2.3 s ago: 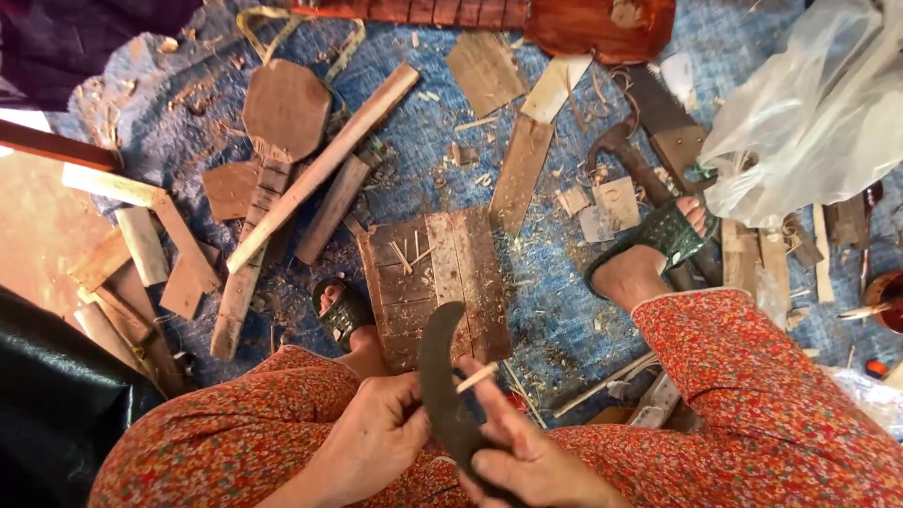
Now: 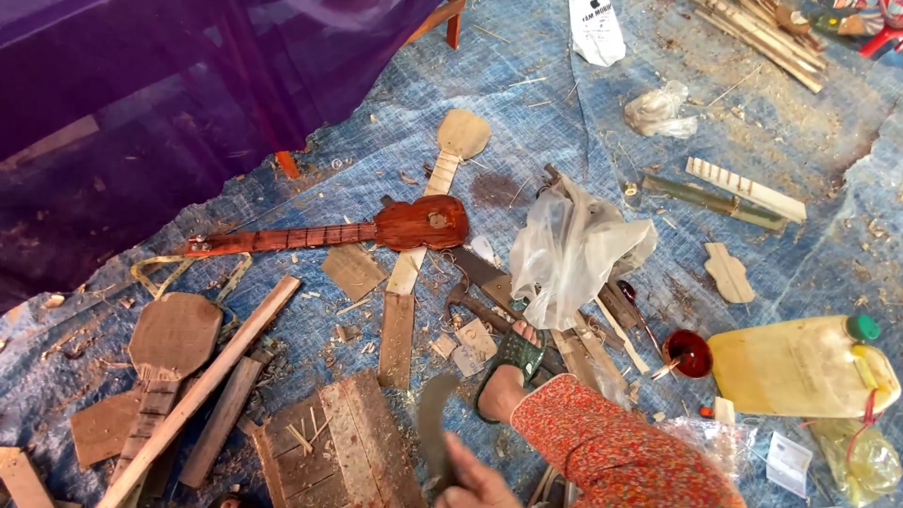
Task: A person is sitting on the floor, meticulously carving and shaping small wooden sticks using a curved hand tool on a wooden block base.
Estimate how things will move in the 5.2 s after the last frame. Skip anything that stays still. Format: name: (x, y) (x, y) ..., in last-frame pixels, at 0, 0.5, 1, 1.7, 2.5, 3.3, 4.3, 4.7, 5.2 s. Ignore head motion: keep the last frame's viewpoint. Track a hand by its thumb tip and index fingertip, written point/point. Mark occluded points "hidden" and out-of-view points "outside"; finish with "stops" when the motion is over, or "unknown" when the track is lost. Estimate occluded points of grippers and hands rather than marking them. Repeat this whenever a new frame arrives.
curved dark carving knife: hidden hidden outside outside outside outside (476, 502) outside outside

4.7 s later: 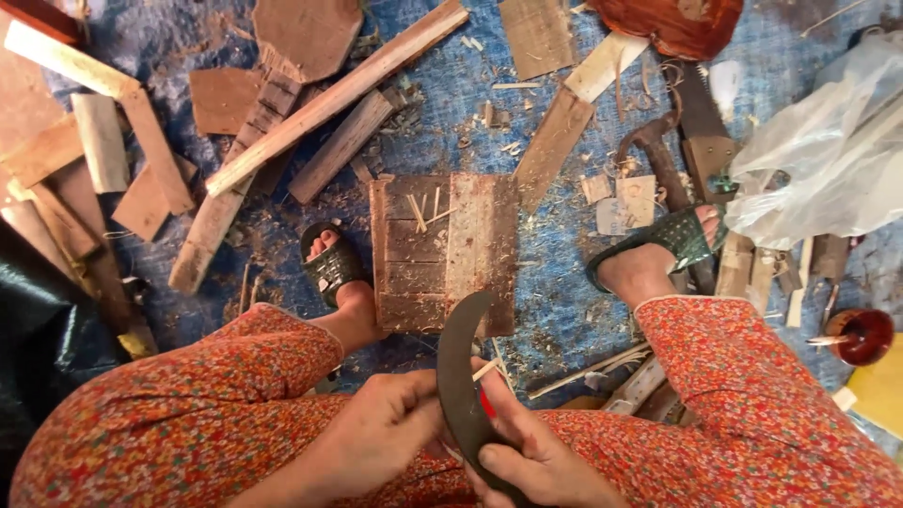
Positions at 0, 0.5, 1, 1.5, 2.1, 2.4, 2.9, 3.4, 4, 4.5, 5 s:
curved dark carving knife: (460, 391) (453, 401) (606, 350) (447, 403) (457, 400) (449, 401) (620, 357) (460, 396) (551, 361) (546, 357) (546, 346)
thin pale wooden stick: (481, 371) (484, 385) (463, 407) (476, 381) (479, 381) (478, 387) (453, 399) (484, 382) (469, 410) (465, 398) (457, 418)
left hand: (441, 405)/(467, 405) (450, 413)/(484, 395) (441, 421)/(437, 433) (453, 408)/(458, 430) (448, 416)/(471, 404) (450, 422)/(478, 401) (432, 423)/(443, 424) (454, 412)/(474, 425) (451, 422)/(432, 443) (440, 417)/(429, 441) (427, 435)/(419, 455)
right hand: (483, 463)/(474, 369) (484, 483)/(460, 377) (575, 423)/(579, 340) (478, 474)/(471, 365) (488, 476)/(468, 377) (476, 478)/(456, 379) (601, 398)/(597, 340) (485, 478)/(467, 379) (538, 418)/(538, 331) (535, 417)/(528, 330) (548, 407)/(545, 337)

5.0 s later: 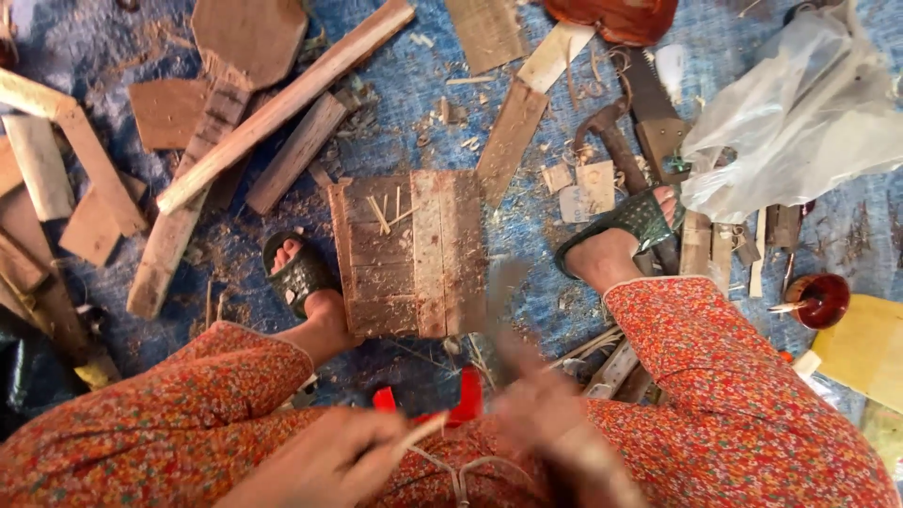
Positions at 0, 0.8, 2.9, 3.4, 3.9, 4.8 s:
curved dark carving knife: (505, 346) (453, 348) (555, 343) (540, 346) (511, 345) (535, 350)
thin pale wooden stick: (422, 430) (388, 340) (440, 399) (432, 401) (437, 433) (428, 405)
left hand: (393, 452)/(386, 473) (397, 350)/(397, 339) (418, 423)/(399, 456) (407, 425)/(386, 470) (408, 441)/(372, 467) (404, 434)/(390, 454)
right hand: (512, 407)/(504, 337) (487, 423)/(469, 344) (551, 375)/(533, 316) (537, 379)/(529, 312) (501, 405)/(479, 344) (527, 390)/(524, 315)

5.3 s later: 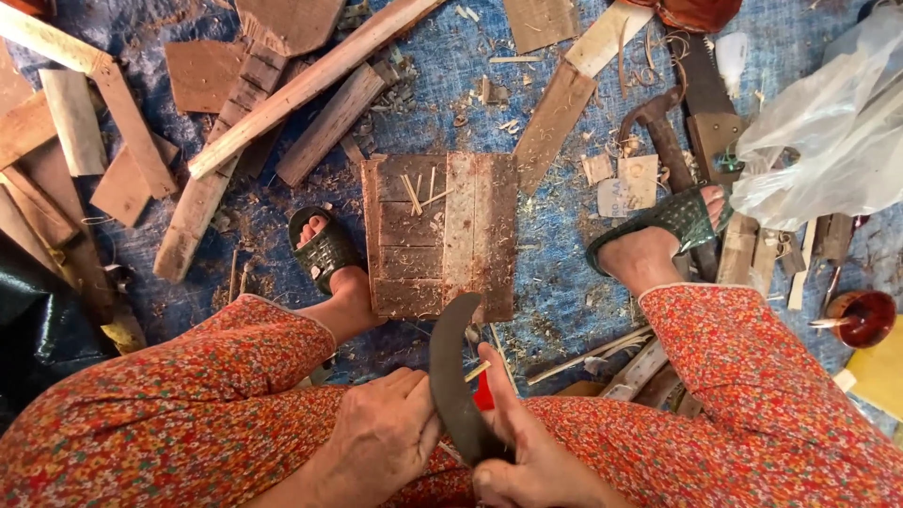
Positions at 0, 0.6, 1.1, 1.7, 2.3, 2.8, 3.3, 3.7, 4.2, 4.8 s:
curved dark carving knife: (451, 389) (441, 399) (445, 396) (456, 393) (448, 394) (568, 355) (450, 394) (474, 376) (472, 372) (553, 398)
thin pale wooden stick: (474, 373) (473, 379) (480, 377) (478, 372) (475, 369) (452, 383) (475, 379) (455, 403) (458, 411) (456, 423)
left hand: (438, 410)/(439, 398) (444, 408)/(448, 394) (451, 410)/(453, 387) (448, 405)/(473, 392) (442, 407)/(437, 403) (424, 406)/(427, 398) (443, 398)/(463, 423) (444, 404)/(428, 437) (445, 419)/(441, 444) (442, 438)/(442, 469)
right hand: (476, 473)/(479, 346) (493, 496)/(471, 365) (487, 463)/(452, 369) (485, 455)/(461, 364) (480, 461)/(461, 361) (573, 404)/(563, 329) (477, 472)/(481, 357) (491, 464)/(483, 366) (526, 433)/(519, 351) (558, 437)/(549, 359)

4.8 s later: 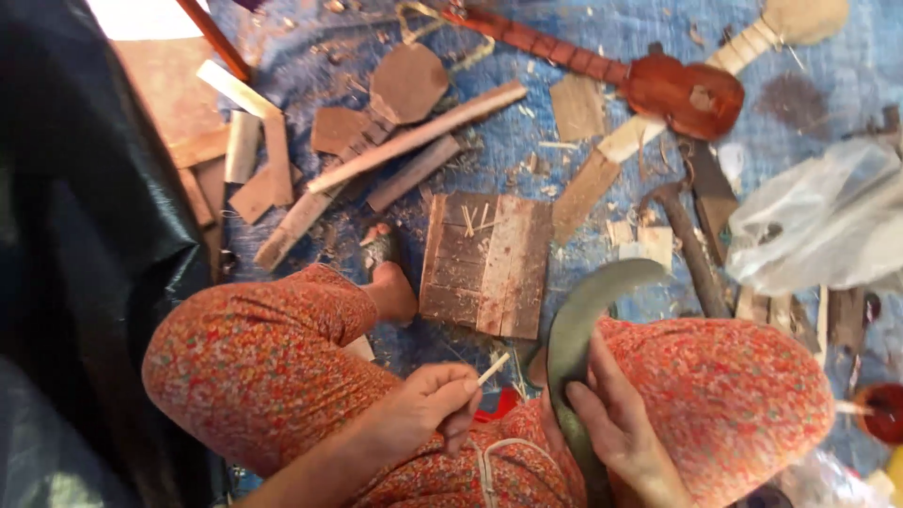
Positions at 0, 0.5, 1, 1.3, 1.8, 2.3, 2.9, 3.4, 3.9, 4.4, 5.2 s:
curved dark carving knife: (569, 360) (532, 303) (582, 233) (510, 268) (564, 257) (550, 267) (504, 282) (547, 274) (566, 270) (591, 249) (570, 259)
thin pale wooden stick: (488, 373) (486, 284) (511, 278) (531, 241) (519, 268) (522, 274) (527, 260) (508, 259) (506, 273) (503, 284) (499, 289)
left hand: (475, 383)/(471, 407) (473, 303)/(482, 317) (488, 282)/(488, 300) (496, 267)/(511, 283) (495, 286)/(504, 303) (503, 285)/(495, 311) (488, 285)/(481, 307) (484, 278)/(499, 296) (484, 288)/(472, 317) (486, 295)/(472, 322) (476, 301)/(471, 317)
right hand: (569, 395)/(569, 327) (545, 332)/(534, 266) (574, 267)/(564, 212) (522, 322)/(525, 247) (565, 308)/(565, 226) (546, 315)/(541, 261) (518, 332)/(516, 252) (557, 324)/(551, 242) (573, 326)/(568, 238) (587, 296)/(573, 225) (559, 285)/(550, 257)

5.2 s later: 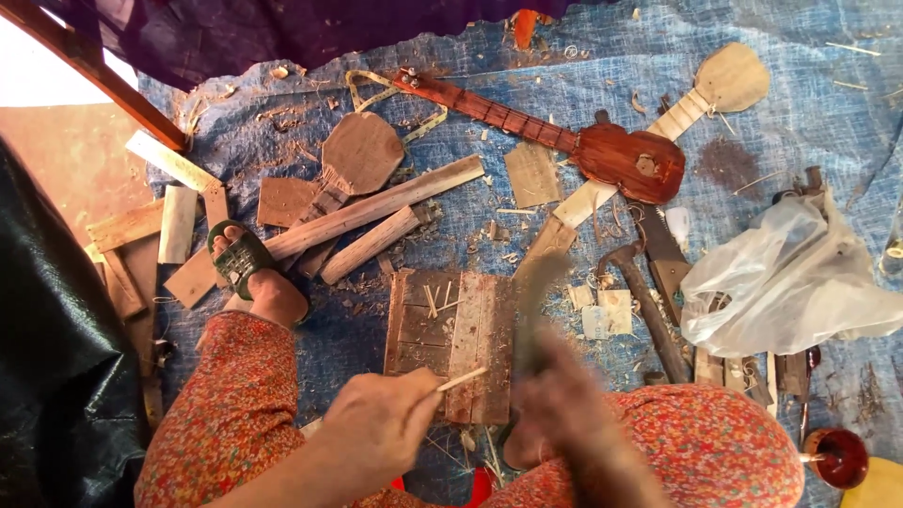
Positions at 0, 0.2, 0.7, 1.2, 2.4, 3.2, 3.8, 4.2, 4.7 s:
curved dark carving knife: (528, 339) (517, 358) (475, 367) (464, 380) (512, 361) (479, 389) (459, 395) (519, 354) (563, 328)
thin pale wooden stick: (459, 380) (465, 386) (492, 374) (486, 365) (472, 398) (491, 383) (485, 384) (461, 384) (459, 396)
left hand: (436, 396)/(431, 414) (440, 405)/(450, 419) (444, 409)/(463, 405) (454, 396)/(477, 402) (446, 421)/(486, 394) (443, 420)/(469, 406) (456, 408)/(472, 419) (436, 405)/(446, 428) (436, 414)/(426, 446)
right hand: (518, 370)/(508, 335) (535, 418)/(527, 326) (508, 429)/(489, 364) (480, 461)/(487, 349) (526, 431)/(513, 351) (510, 465)/(497, 362) (494, 474)/(474, 361) (533, 410)/(528, 317) (537, 378)/(536, 328)

